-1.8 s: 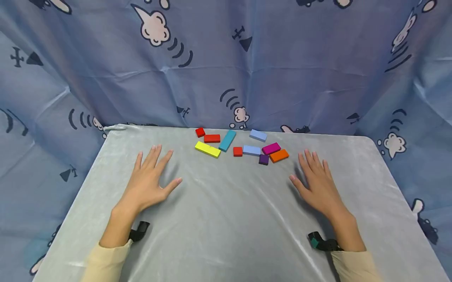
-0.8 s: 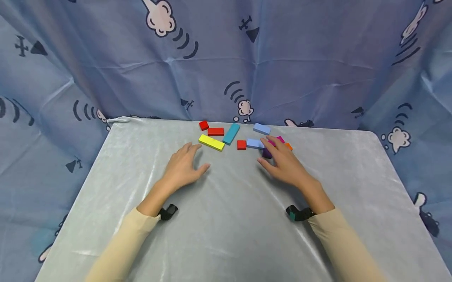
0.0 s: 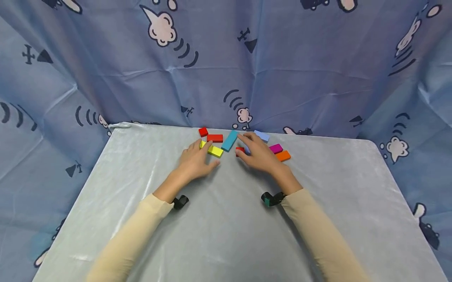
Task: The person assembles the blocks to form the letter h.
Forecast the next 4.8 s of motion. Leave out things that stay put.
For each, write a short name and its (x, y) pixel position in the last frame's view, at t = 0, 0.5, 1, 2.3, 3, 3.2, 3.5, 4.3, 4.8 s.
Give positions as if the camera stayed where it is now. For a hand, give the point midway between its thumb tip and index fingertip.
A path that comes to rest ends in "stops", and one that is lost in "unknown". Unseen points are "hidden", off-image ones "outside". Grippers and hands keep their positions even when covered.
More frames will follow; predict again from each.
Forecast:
long yellow block: (213, 150) (213, 151) (211, 155) (216, 181) (213, 201) (213, 207) (213, 212) (214, 228) (214, 229)
long teal block: (230, 141) (230, 141) (229, 141) (229, 141) (228, 147) (226, 151) (224, 158) (222, 176) (221, 180)
left hand: (224, 150) (224, 154) (220, 157) (227, 185) (224, 207) (224, 213) (224, 219) (225, 231) (224, 232)
right hand: (245, 143) (238, 140) (235, 141) (235, 140) (235, 146) (232, 150) (230, 157) (227, 176) (227, 180)

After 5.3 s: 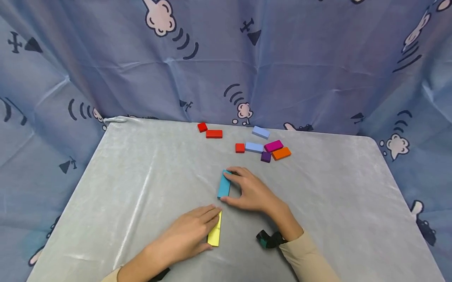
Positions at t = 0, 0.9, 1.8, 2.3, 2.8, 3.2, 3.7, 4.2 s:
left hand: (224, 231) (225, 232) (226, 231) (226, 231) (228, 230) (231, 228) (229, 212) (230, 207)

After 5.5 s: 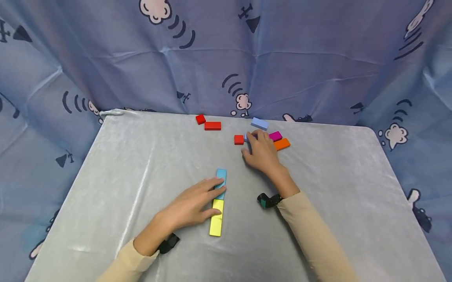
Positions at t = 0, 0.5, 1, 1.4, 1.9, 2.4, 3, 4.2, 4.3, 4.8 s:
light blue block: (247, 139) (249, 145) (246, 146) (245, 148) (241, 147) (228, 154) (222, 159) (221, 162) stops
right hand: (253, 140) (252, 145) (251, 146) (250, 147) (247, 147) (233, 155) (227, 159) (227, 162) stops

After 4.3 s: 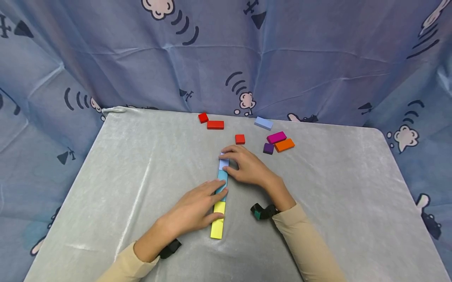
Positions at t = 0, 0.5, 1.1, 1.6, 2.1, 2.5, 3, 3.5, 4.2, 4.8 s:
light blue block: (263, 123) (263, 123) (263, 123) (263, 123) (263, 123) (263, 123) (257, 123) (257, 128) (251, 127) (238, 133)
right hand: (229, 163) (230, 164) (230, 164) (234, 159) (255, 133) (264, 127) (263, 122) (260, 128) (257, 127) (244, 133)

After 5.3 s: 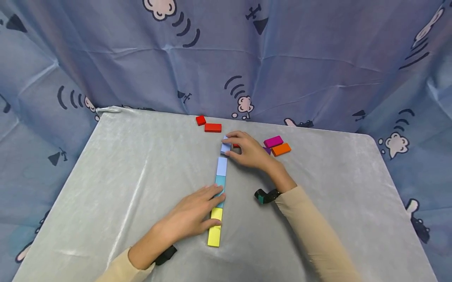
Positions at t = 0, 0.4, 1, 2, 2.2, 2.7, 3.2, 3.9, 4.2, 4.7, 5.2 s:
right hand: (232, 148) (230, 150) (230, 151) (230, 153) (229, 152) (230, 152) (227, 153) (227, 155) (228, 155) (231, 148) (227, 137)

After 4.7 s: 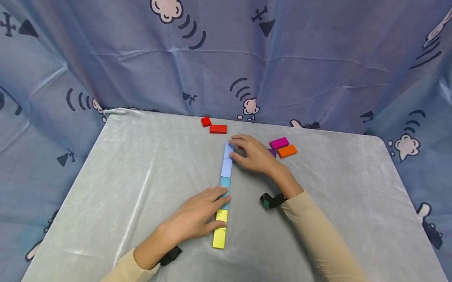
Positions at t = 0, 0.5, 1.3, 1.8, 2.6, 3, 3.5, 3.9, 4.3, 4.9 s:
red rectangular block: (218, 129) (218, 129) (214, 129) (215, 132) (216, 134) (218, 132) (223, 143) (232, 164) (242, 181) (255, 209)
right hand: (236, 149) (232, 139) (219, 132) (218, 133) (221, 134) (222, 131) (227, 144) (237, 166) (247, 183) (260, 210)

